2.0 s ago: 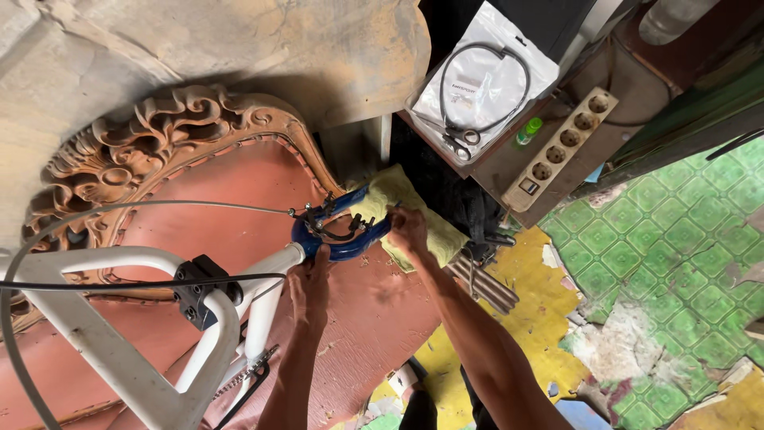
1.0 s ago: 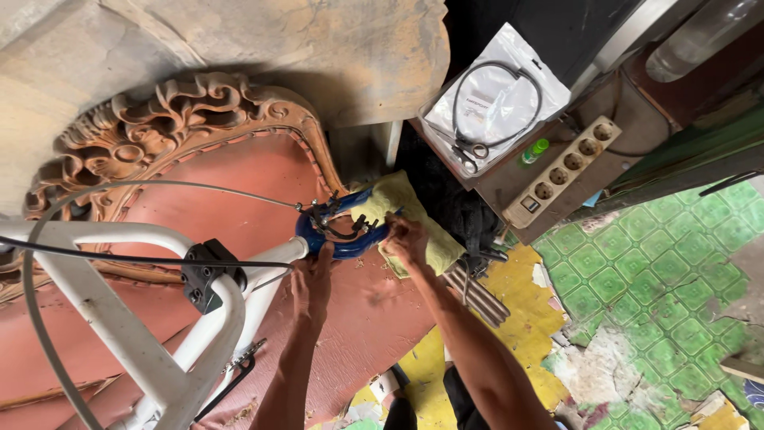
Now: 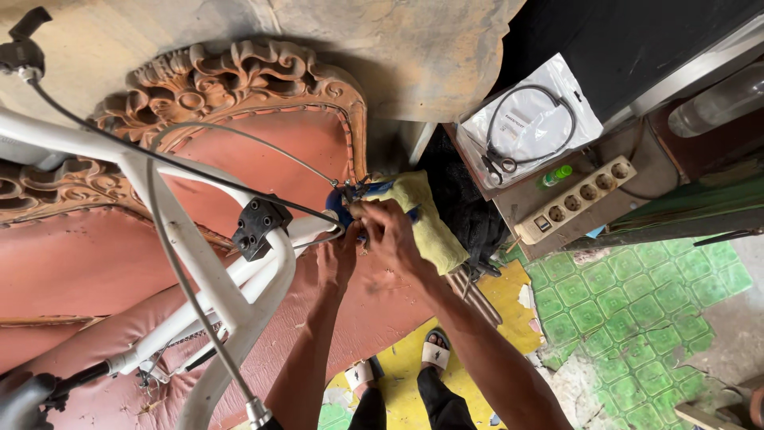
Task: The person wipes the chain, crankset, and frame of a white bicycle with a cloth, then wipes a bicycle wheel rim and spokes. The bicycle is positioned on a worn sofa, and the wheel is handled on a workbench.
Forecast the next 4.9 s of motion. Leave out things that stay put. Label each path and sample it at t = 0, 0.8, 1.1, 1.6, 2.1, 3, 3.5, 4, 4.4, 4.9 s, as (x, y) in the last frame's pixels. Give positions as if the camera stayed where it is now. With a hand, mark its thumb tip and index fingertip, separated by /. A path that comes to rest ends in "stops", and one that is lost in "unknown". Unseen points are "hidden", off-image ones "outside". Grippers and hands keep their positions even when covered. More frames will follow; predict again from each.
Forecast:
brown wiping cloth: (370, 222) (343, 212) (328, 225) (326, 235) (360, 214) (407, 200) (374, 204) (371, 208) (394, 188) (407, 235)
right hand: (368, 216)/(357, 205) (337, 211)/(331, 214) (331, 229)/(317, 213) (326, 229)/(314, 222) (386, 207)/(370, 188) (425, 196)/(420, 195) (368, 187)/(362, 183) (365, 194)/(364, 194) (401, 180)/(394, 178) (404, 219)/(394, 223)

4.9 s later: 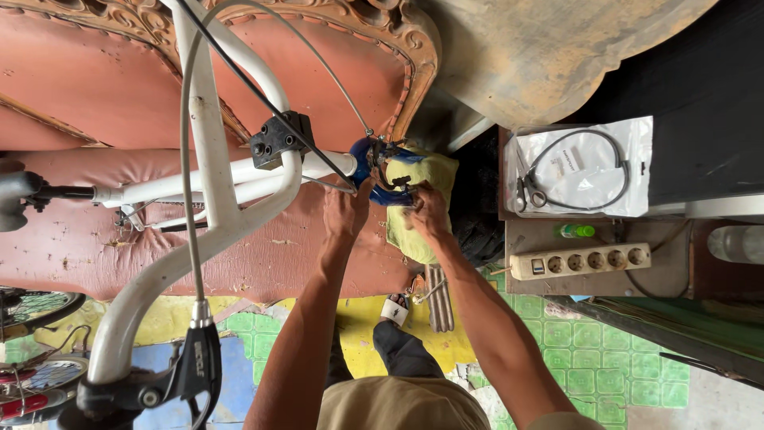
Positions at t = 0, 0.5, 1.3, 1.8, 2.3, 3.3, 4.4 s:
white bicycle frame with blue fork: (239, 173) (237, 174) (233, 171) (234, 172) (233, 173) (237, 175) (254, 170)
brown wiping cloth: (412, 213) (413, 214) (396, 222) (400, 210) (400, 166) (351, 133) (359, 145)
right hand: (417, 197)/(405, 196) (413, 186)/(404, 188) (407, 207)/(397, 197) (407, 186)/(406, 195) (409, 149)/(405, 149) (377, 126)/(358, 127) (365, 145)/(358, 149)

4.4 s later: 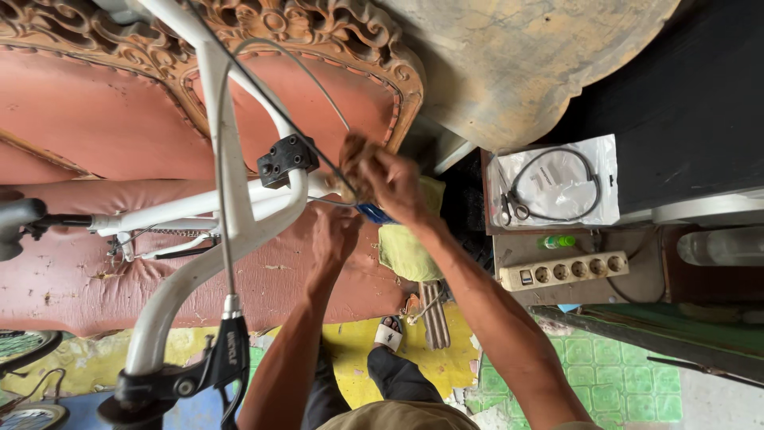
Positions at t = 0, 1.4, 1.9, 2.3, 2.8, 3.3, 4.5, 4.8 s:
white bicycle frame with blue fork: (253, 193) (230, 203) (226, 207) (227, 207) (227, 207) (229, 205) (227, 209) (224, 210)
brown wiping cloth: (356, 165) (298, 131) (257, 168) (283, 119) (308, 117) (354, 170) (407, 240) (393, 243)
left hand: (366, 208)/(352, 209) (303, 195)/(307, 194) (304, 197)/(312, 192) (300, 195)/(307, 189) (303, 196)/(310, 188) (301, 196)/(307, 187) stops
right hand: (361, 165)/(355, 169) (290, 115)/(277, 115) (252, 176)/(233, 167) (266, 70)/(268, 54) (303, 106)/(312, 102) (355, 146)/(351, 142) (401, 227)/(400, 230) (399, 217)/(401, 217)

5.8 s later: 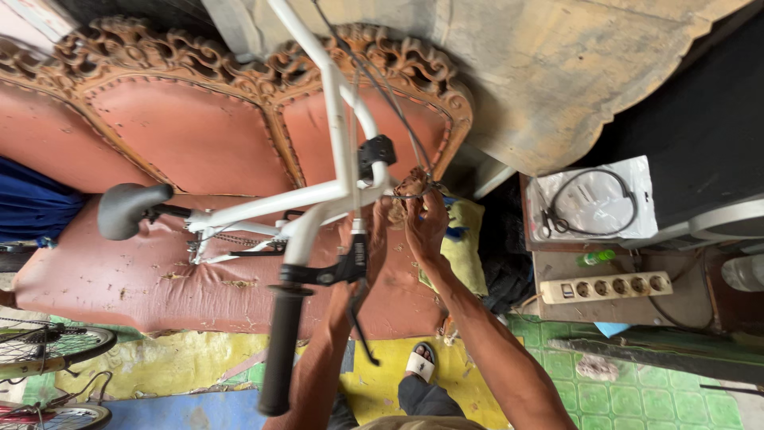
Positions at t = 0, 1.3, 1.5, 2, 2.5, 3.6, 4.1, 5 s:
white bicycle frame with blue fork: (316, 193) (291, 201) (291, 201) (291, 201) (291, 201) hidden hidden hidden
brown wiping cloth: (411, 191) (284, 262) (296, 285) (403, 357) outside outside outside outside
left hand: (376, 228)/(370, 207) (274, 266)/(279, 256) (286, 264)/(301, 269) (400, 334)/(395, 340) outside outside outside outside
right hand: (411, 195)/(414, 198) (288, 243)/(287, 249) (303, 264)/(305, 271) (405, 343)/(413, 335) outside outside outside outside

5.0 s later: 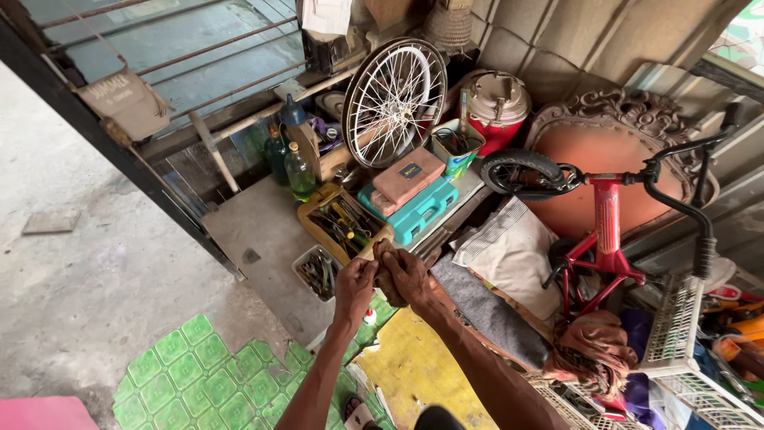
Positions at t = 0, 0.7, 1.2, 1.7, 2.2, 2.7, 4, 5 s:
brown wiping cloth: (388, 275) (406, 161) (403, 101) (395, 75) (395, 61) (364, 63) (180, 201) (188, 210)
spoked bicycle wheel without tire: (393, 105) (393, 105) (394, 110) (395, 102) (389, 88) (360, 85) (221, 202) (215, 216)
left hand: (375, 262)/(377, 271) (357, 185)/(347, 182) (371, 118)/(348, 119) (370, 124)/(351, 123) (361, 90)/(323, 67) (337, 98)/(309, 81) (151, 193)/(131, 161) (179, 185)/(202, 176)
right hand: (387, 255)/(387, 263) (411, 143)/(405, 149) (406, 80)/(410, 88) (396, 45)/(401, 57) (397, 21)/(403, 38) (362, 25)/(363, 25) (188, 168)/(204, 168) (197, 197)/(211, 199)

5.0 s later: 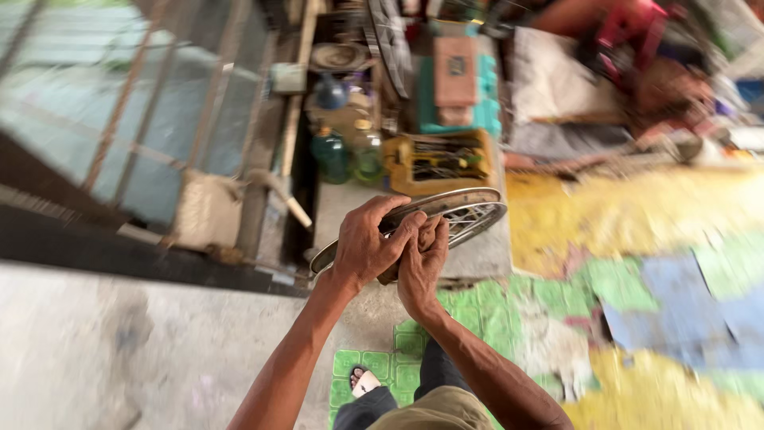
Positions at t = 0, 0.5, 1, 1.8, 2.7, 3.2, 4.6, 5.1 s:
brown wiping cloth: (412, 245) (468, 249) (517, 270) (495, 257) (436, 277) (383, 287) (436, 274) (450, 274)
spoked bicycle wheel without tire: (408, 235) (469, 229) (493, 230) (489, 213) (484, 218) (483, 227) (470, 221) (468, 217)
left hand: (421, 220)/(405, 201) (497, 216)/(479, 194) (509, 219)/(511, 192) (524, 195)/(523, 165) (510, 196)/(514, 166) (512, 213)/(515, 182) (494, 198)/(494, 167) (485, 191)/(486, 164)
right hand: (413, 225)/(415, 218) (475, 222)/(478, 226) (536, 259)/(542, 253) (503, 245)/(515, 234) (449, 264)/(451, 262) (398, 276)/(403, 267) (452, 257)/(455, 257) (467, 256)/(471, 249)

